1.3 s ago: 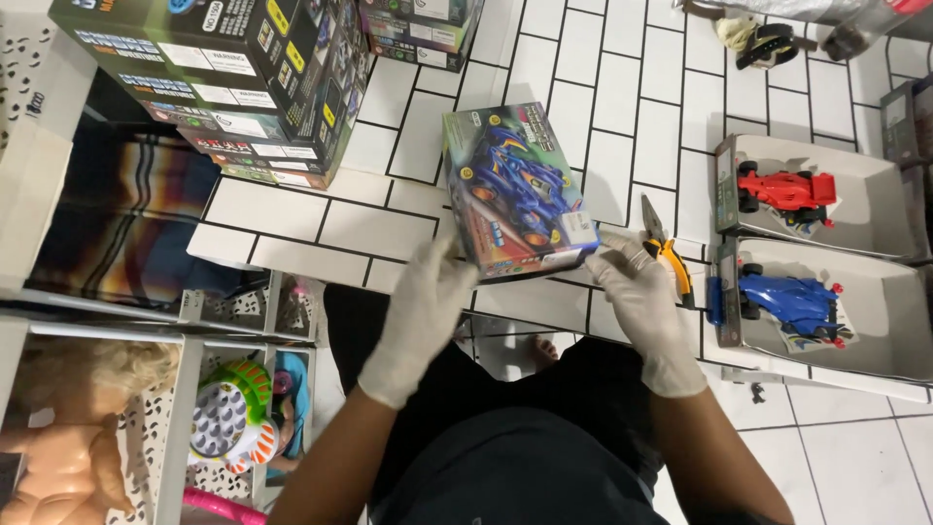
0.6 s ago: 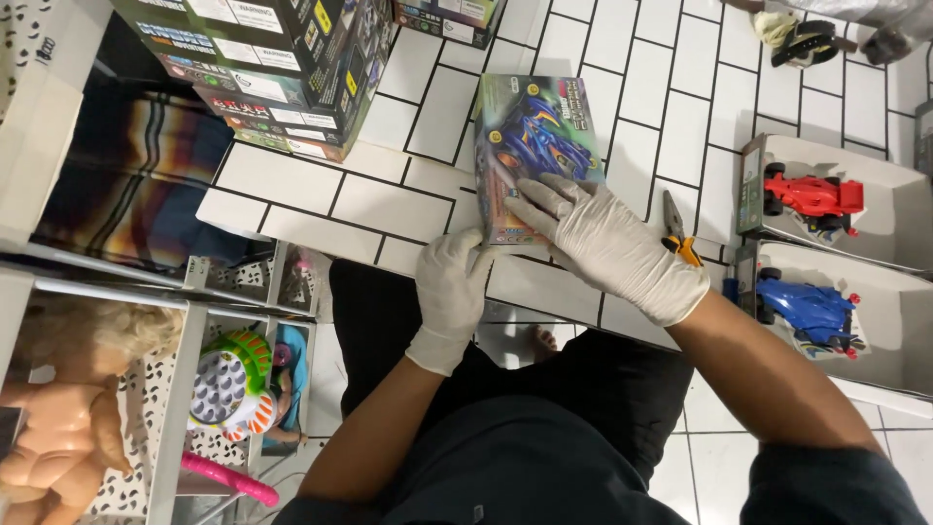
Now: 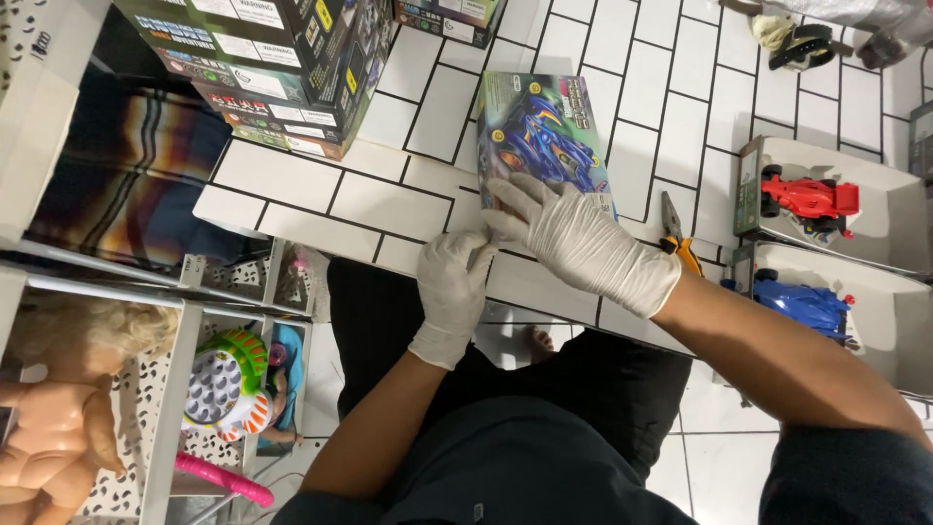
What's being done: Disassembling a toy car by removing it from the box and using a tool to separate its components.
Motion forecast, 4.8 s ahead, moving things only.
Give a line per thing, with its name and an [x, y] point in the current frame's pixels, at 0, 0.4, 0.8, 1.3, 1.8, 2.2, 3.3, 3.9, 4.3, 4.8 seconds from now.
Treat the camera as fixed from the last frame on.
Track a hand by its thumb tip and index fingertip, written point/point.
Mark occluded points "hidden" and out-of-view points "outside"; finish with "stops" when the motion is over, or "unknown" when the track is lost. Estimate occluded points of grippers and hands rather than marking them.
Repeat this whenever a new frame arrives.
small toy car box with blue racer artwork: [545, 155] [546, 152] [549, 149] [556, 154] [560, 164] [568, 162] [566, 165] [558, 153] [558, 1] outside
left hand: [497, 243]/[481, 242] [498, 240]/[483, 250] [505, 245]/[491, 249] [500, 247]/[484, 240] [543, 265]/[564, 193] [580, 229]/[607, 213] [564, 237]/[545, 178] [531, 176]/[508, 163] [436, 48]/[447, 35] [491, 110]/[461, 82]
right hand: [532, 237]/[491, 214] [508, 241]/[494, 226] [507, 230]/[508, 222] [503, 239]/[489, 223] [592, 269]/[613, 249] [592, 257]/[600, 253] [568, 270]/[596, 213] [578, 232]/[594, 217] [608, 91]/[603, 70] outside

